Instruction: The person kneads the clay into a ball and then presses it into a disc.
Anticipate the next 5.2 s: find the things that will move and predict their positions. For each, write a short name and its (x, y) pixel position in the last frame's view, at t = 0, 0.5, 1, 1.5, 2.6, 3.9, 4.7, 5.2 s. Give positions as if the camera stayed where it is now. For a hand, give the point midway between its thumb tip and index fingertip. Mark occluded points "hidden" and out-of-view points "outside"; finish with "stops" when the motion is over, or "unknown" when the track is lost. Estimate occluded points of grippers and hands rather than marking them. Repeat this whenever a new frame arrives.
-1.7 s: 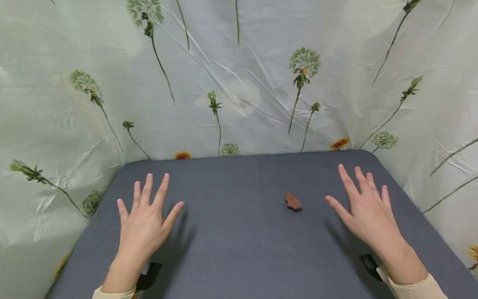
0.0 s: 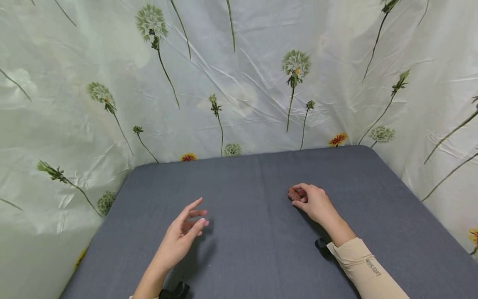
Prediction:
brown lump of clay: (294, 194) (298, 195) (289, 194) (272, 196) (238, 192) (238, 195) (225, 197) (249, 193)
left hand: (202, 210) (203, 211) (209, 210) (226, 200) (224, 167) (230, 172) (210, 165) (237, 172)
right hand: (292, 197) (297, 197) (292, 197) (275, 197) (243, 193) (238, 187) (225, 194) (248, 176)

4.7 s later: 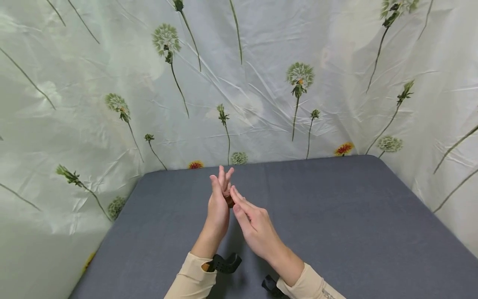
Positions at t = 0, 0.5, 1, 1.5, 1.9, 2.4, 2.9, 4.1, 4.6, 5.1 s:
brown lump of clay: (230, 201) (254, 197) (233, 203) (245, 201) (271, 202) (252, 205) (247, 202) (266, 205) (233, 211) (256, 207)
left hand: (216, 169) (242, 176) (217, 168) (232, 174) (257, 185) (236, 174) (235, 173) (250, 181) (208, 164) (241, 175)
right hand: (230, 198) (253, 180) (233, 197) (246, 188) (273, 169) (252, 183) (248, 186) (261, 175) (235, 196) (257, 179)

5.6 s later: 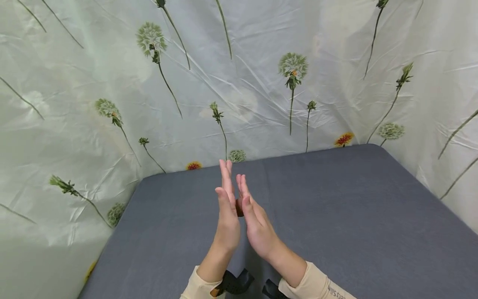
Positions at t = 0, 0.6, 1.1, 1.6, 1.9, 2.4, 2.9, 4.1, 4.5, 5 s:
brown lump of clay: (240, 208) (240, 211) (250, 210) (254, 211) (256, 212) (236, 213) (242, 212) (241, 214) (258, 213) hidden
left hand: (216, 172) (222, 171) (227, 174) (209, 169) (235, 177) (208, 173) (222, 174) (223, 171) (236, 178) (197, 169)
right hand: (242, 185) (240, 187) (249, 179) (230, 196) (254, 177) (238, 189) (240, 187) (239, 187) (256, 172) (223, 203)

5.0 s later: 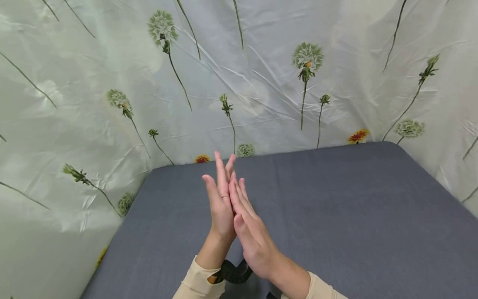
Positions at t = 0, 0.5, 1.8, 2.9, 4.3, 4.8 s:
brown lump of clay: hidden hidden (251, 210) (274, 204) (253, 207) (256, 206)
left hand: (206, 162) (233, 168) (223, 167) (254, 175) (230, 172) (235, 172)
right hand: (232, 197) (250, 183) (252, 180) (275, 162) (254, 176) (258, 173)

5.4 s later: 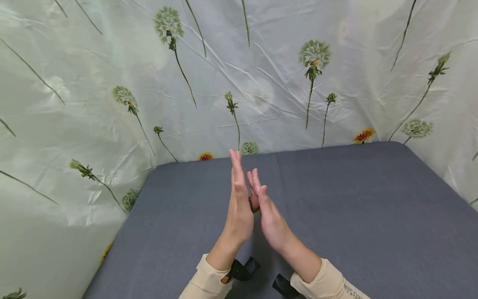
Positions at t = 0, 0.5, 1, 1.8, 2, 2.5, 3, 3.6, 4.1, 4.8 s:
brown lump of clay: (255, 203) (268, 200) (258, 202) (277, 202) (275, 202) (265, 203) (272, 202) (269, 202) (266, 202) (269, 208)
left hand: (231, 165) (247, 170) (235, 166) (261, 176) (260, 176) (246, 170) (252, 173) (251, 172) (244, 172) (253, 189)
right hand: (257, 176) (270, 166) (260, 173) (280, 161) (277, 163) (268, 168) (274, 163) (273, 163) (270, 166) (267, 162)

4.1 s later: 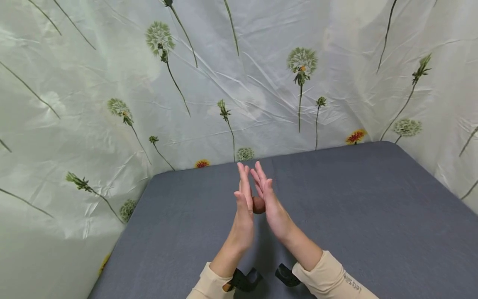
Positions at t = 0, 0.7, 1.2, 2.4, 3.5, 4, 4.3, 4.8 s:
brown lump of clay: (258, 205) (262, 211) (242, 218) (253, 218) (261, 220) (246, 220) (260, 215) (251, 212)
left hand: (236, 176) (246, 193) (222, 175) (236, 196) (247, 201) (227, 180) (245, 189) (233, 177)
right hand: (261, 170) (259, 166) (245, 198) (250, 183) (258, 180) (247, 198) (260, 181) (253, 189)

